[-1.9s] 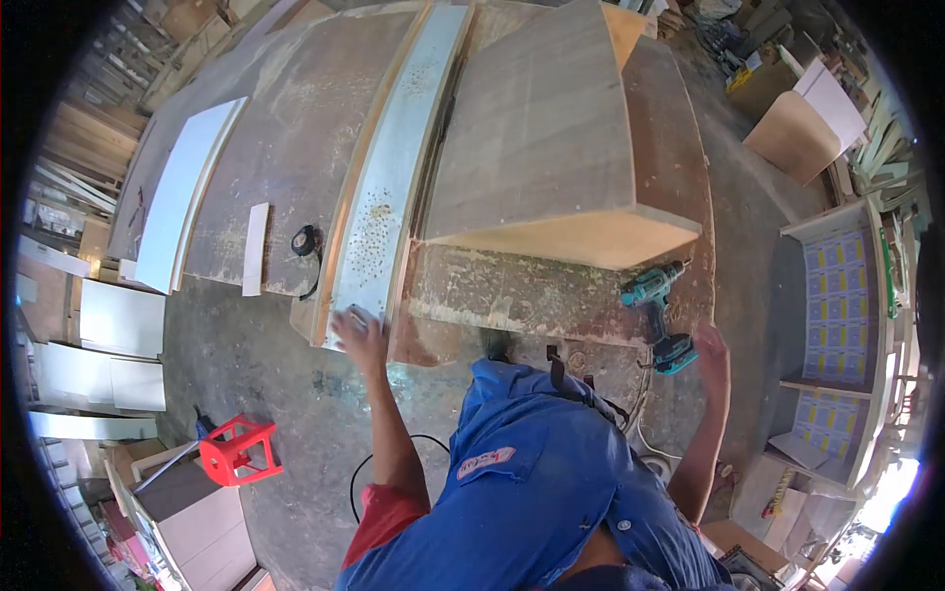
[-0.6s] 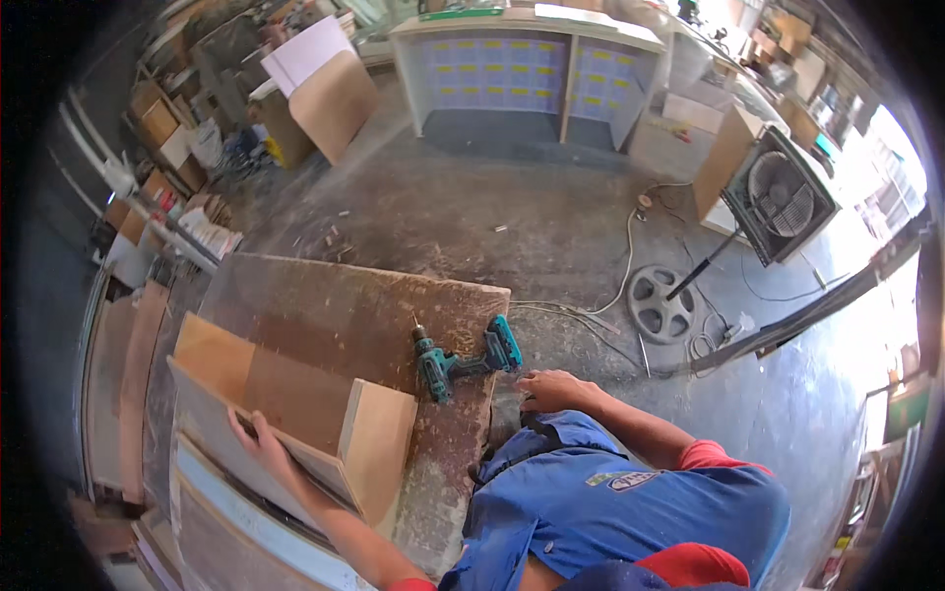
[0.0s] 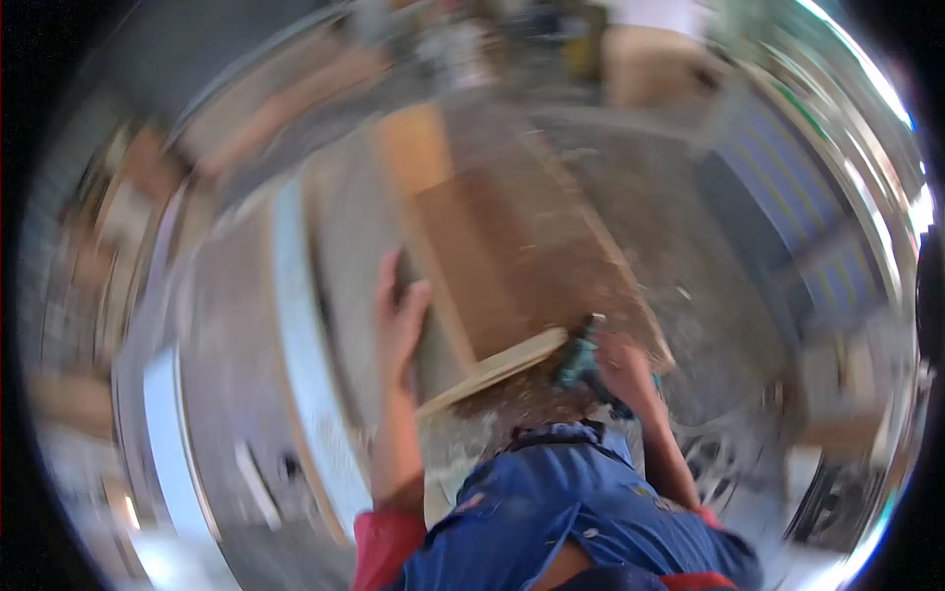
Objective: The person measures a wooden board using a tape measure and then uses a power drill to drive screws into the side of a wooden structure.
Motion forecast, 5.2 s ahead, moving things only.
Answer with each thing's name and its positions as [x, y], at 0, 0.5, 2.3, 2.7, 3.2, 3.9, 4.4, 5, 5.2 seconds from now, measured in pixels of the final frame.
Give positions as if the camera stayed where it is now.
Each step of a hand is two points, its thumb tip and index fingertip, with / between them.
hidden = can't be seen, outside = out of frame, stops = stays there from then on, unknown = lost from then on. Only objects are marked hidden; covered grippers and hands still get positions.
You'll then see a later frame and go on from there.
plywood box structure: [436, 273] [429, 296] [368, 314] [353, 318] [357, 295] [416, 273] [418, 272] [445, 262] [449, 251]
teal cordless drill: [588, 369] [588, 369] [588, 369] [588, 369] [588, 369] [593, 372] [587, 372] [605, 326] [589, 269]
left hand: [420, 286]/[394, 256] [379, 415]/[364, 406] [350, 417]/[338, 409] [298, 406]/[283, 407] [306, 403]/[284, 404] [394, 172]/[375, 148] [375, 179]/[352, 157] [390, 196]/[364, 170] [388, 199]/[367, 169]
right hand: [598, 351]/[598, 333] [528, 255]/[528, 227] [389, 297]/[394, 274] [377, 258]/[379, 241] [394, 245]/[386, 225] [573, 382]/[586, 350] [568, 391]/[584, 357] [605, 350]/[609, 323] [593, 295]/[595, 283]

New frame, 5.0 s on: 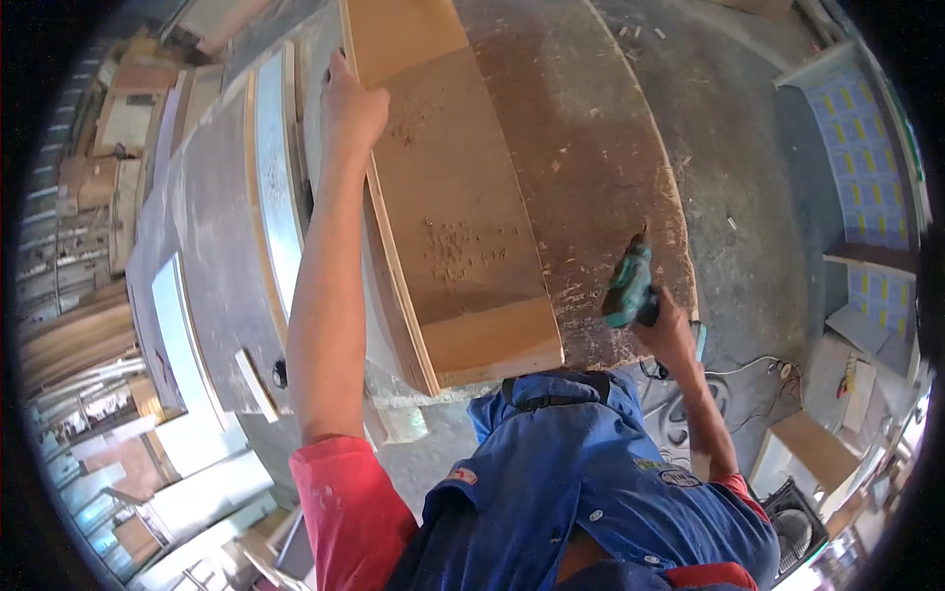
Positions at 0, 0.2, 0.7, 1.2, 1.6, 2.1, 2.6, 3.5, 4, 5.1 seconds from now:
plywood box structure: [428, 207] [429, 199] [412, 184] [420, 217] [420, 226] [421, 226] [427, 220] stops
teal cordless drill: [641, 300] [644, 235] [481, 116] [467, 172] [459, 178] [457, 180] [429, 187] [416, 199] [415, 204] [407, 209]
right hand: [633, 316]/[647, 282] [638, 254]/[646, 235] [483, 132]/[493, 126] [467, 188]/[467, 176] [457, 198]/[465, 183] [457, 196]/[457, 180] [449, 193]/[447, 188] [448, 203]/[449, 199] [446, 205]/[446, 199] [434, 212]/[438, 202]

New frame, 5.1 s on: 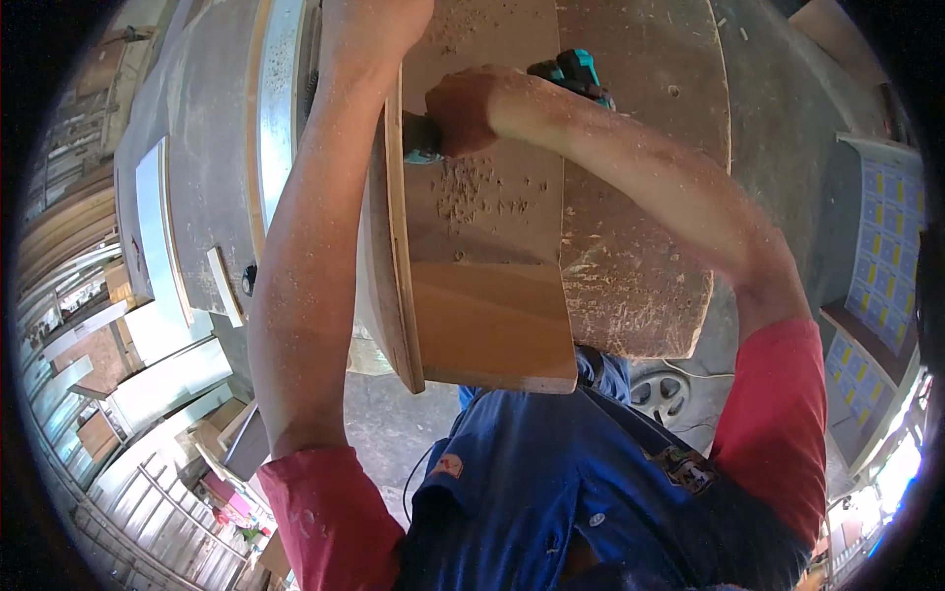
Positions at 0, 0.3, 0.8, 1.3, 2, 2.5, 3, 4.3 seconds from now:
plywood box structure: [465, 192] [464, 199] [465, 191] [467, 183] [469, 185] [471, 183] [430, 85] [463, 172]
teal cordless drill: [428, 136] [427, 136] [432, 131] [438, 127] [453, 122] [442, 125] [433, 114] [480, 117]
left hand: outside outside outside outside outside outside outside [412, 118]/[409, 95]
right hand: [459, 143]/[467, 132] [458, 144]/[465, 132] [457, 143]/[474, 127] [450, 139]/[481, 123] [456, 140]/[468, 116] [467, 134]/[471, 120] [449, 137]/[441, 119] [468, 138]/[480, 128]

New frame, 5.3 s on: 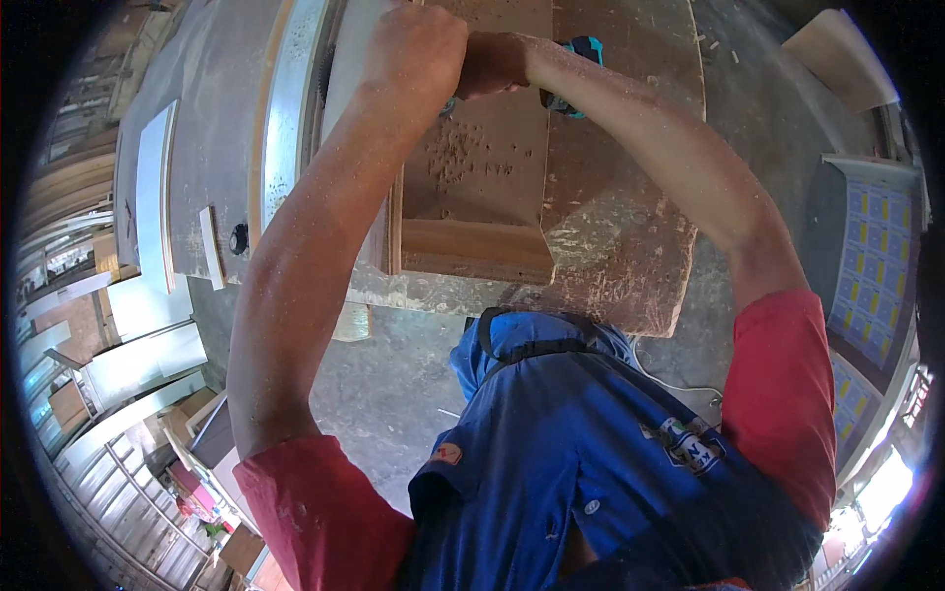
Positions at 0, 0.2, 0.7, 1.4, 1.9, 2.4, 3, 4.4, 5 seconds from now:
plywood box structure: [461, 140] [462, 139] [452, 116] [457, 137] [457, 136] [460, 136] [464, 138] stops
teal cordless drill: [495, 81] [496, 80] [488, 21] [555, 18] [554, 16] [553, 15] [555, 15] [561, 14] [560, 2]
left hand: [424, 48]/[420, 50] [424, 48]/[419, 48] outside outside outside outside stops
right hand: [472, 89]/[481, 87] [469, 86]/[477, 87] [487, 47]/[513, 44] outside/[513, 4] outside/[502, 5] [462, 2]/[503, 4] [461, 3]/[497, 4] outside outside

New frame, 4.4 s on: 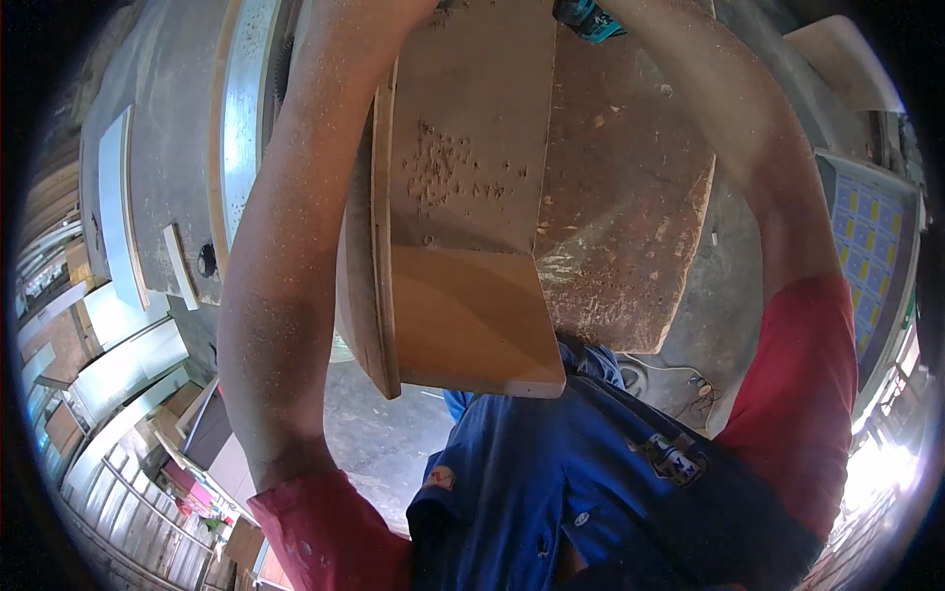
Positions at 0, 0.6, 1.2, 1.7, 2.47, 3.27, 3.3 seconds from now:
plywood box structure: [450, 170] [457, 171] [411, 106] [364, 123] stops
teal cordless drill: [580, 15] [591, 9] [626, 233] [553, 335] stops
left hand: outside outside outside [257, 330]/[240, 320] [300, 188]/[273, 158] [319, 181]/[298, 145] [319, 181]/[296, 144]
right hand: outside outside [614, 194]/[635, 164] [661, 212]/[677, 185] [526, 35]/[634, 29] [330, 358]/[330, 355] [355, 356]/[359, 350]

